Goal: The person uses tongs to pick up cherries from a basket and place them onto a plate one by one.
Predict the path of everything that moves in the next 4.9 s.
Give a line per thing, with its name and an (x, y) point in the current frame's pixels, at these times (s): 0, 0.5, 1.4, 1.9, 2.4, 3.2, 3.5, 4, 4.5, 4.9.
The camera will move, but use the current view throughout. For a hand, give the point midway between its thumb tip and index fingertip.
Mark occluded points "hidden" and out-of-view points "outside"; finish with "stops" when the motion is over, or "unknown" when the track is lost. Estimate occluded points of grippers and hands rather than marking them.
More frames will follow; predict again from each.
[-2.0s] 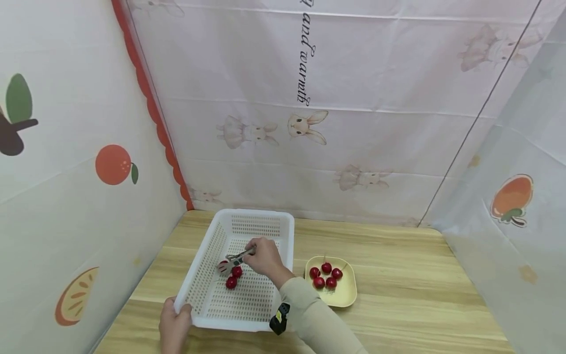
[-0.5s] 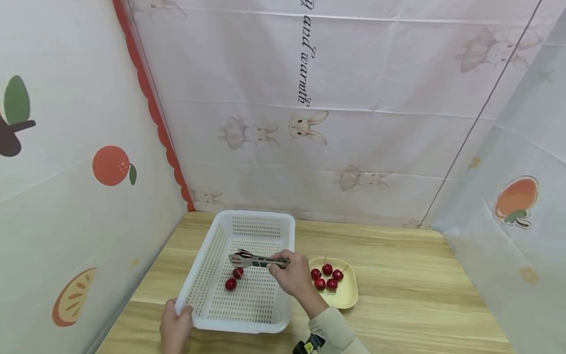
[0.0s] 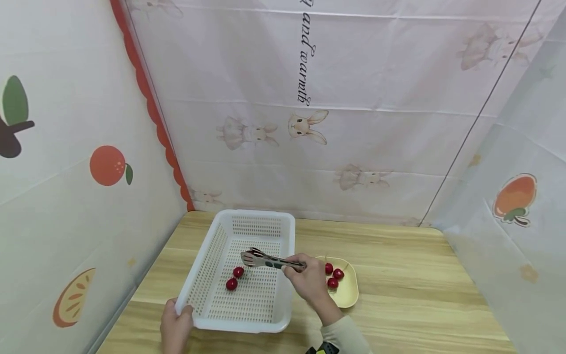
metal tongs: (272, 262) (287, 263) (321, 263) (332, 266) (348, 271) (354, 283) (353, 277) (342, 264) (321, 254) (303, 252)
red cherry: (252, 256) (262, 255) (292, 249) (304, 251) (321, 256) (330, 269) (326, 277) stops
right hand: (282, 264) (299, 268) (332, 269) (346, 273) (359, 279) (364, 290) (363, 283) (352, 268) (331, 259) (318, 257)

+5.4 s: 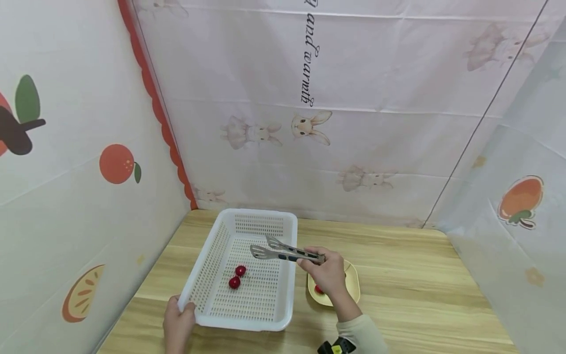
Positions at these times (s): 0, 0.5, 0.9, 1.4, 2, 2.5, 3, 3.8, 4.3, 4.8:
metal tongs: (287, 253) (272, 257) (261, 257) (253, 258) (248, 264) (247, 263) (245, 257) (254, 262) (267, 262) (285, 265)
red cherry: (241, 270) (241, 270) (241, 270) (241, 270) (240, 273) (240, 272) (238, 263) (242, 261) (248, 258) (263, 257)
right hand: (297, 255) (281, 254) (269, 252) (260, 251) (251, 255) (250, 256) (250, 252) (260, 259) (273, 263) (293, 269)

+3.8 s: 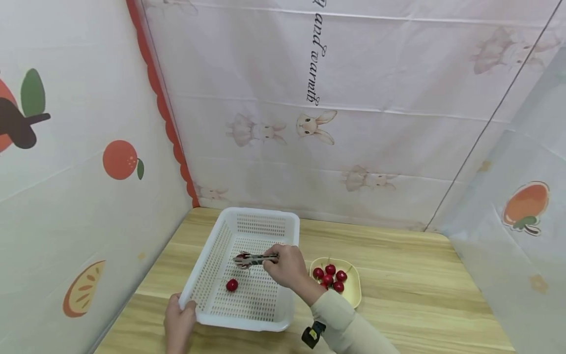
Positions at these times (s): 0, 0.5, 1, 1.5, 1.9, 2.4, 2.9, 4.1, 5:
metal tongs: (256, 260) (269, 260) (287, 264) (309, 267) (336, 272) (355, 282) (361, 291) (345, 279) (307, 270)
red cherry: (243, 259) (250, 256) (265, 255) (283, 252) (310, 253) (329, 259) (339, 271) (331, 299) (331, 299)
right hand: (262, 257) (275, 261) (294, 268) (319, 275) (347, 282) (367, 293) (373, 303) (355, 288) (318, 277)

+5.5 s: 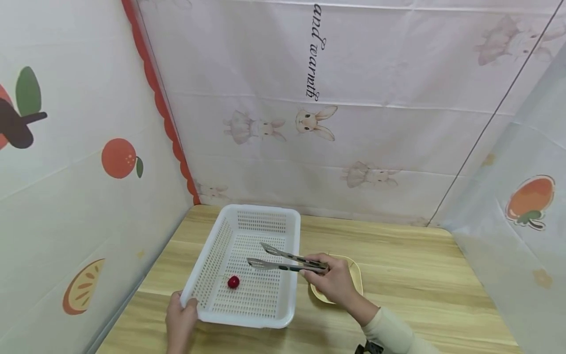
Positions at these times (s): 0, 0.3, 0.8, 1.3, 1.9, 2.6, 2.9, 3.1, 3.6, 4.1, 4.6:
metal tongs: (289, 262) (278, 265) (262, 278) (250, 275) (244, 273) (235, 275) (236, 271) (236, 271) (237, 268) (251, 263) (269, 265)
red cherry: (233, 282) (233, 282) (233, 282) (233, 282) (232, 281) (228, 282) (230, 278) (230, 280) (229, 275) (243, 269) (257, 271)
right hand: (301, 266) (288, 267) (269, 276) (258, 269) (249, 265) (240, 267) (239, 265) (239, 264) (241, 261) (257, 256) (275, 260)

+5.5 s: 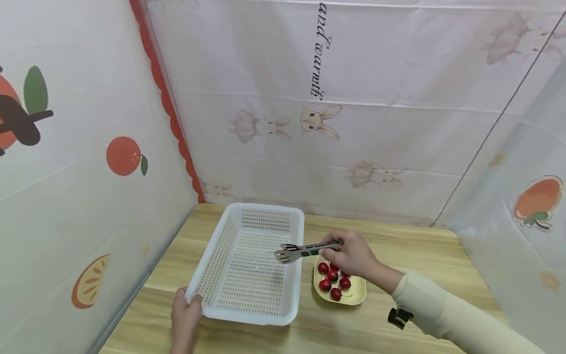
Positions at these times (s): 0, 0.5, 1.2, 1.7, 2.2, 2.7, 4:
metal tongs: (308, 251) (339, 243) (365, 261) (372, 274) (374, 271) (373, 271) (410, 274)
red cherry: (287, 253) (311, 239) (337, 253) (344, 268) (344, 281) stops
right hand: (318, 250) (348, 244) (374, 263) (381, 275) (385, 272) (386, 273) (423, 281)

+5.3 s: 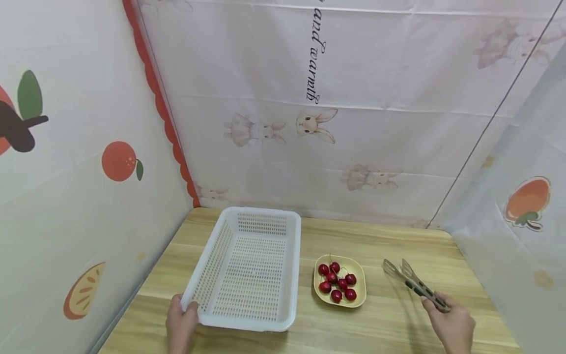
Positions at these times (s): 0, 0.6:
right hand: (426, 296) (416, 315)

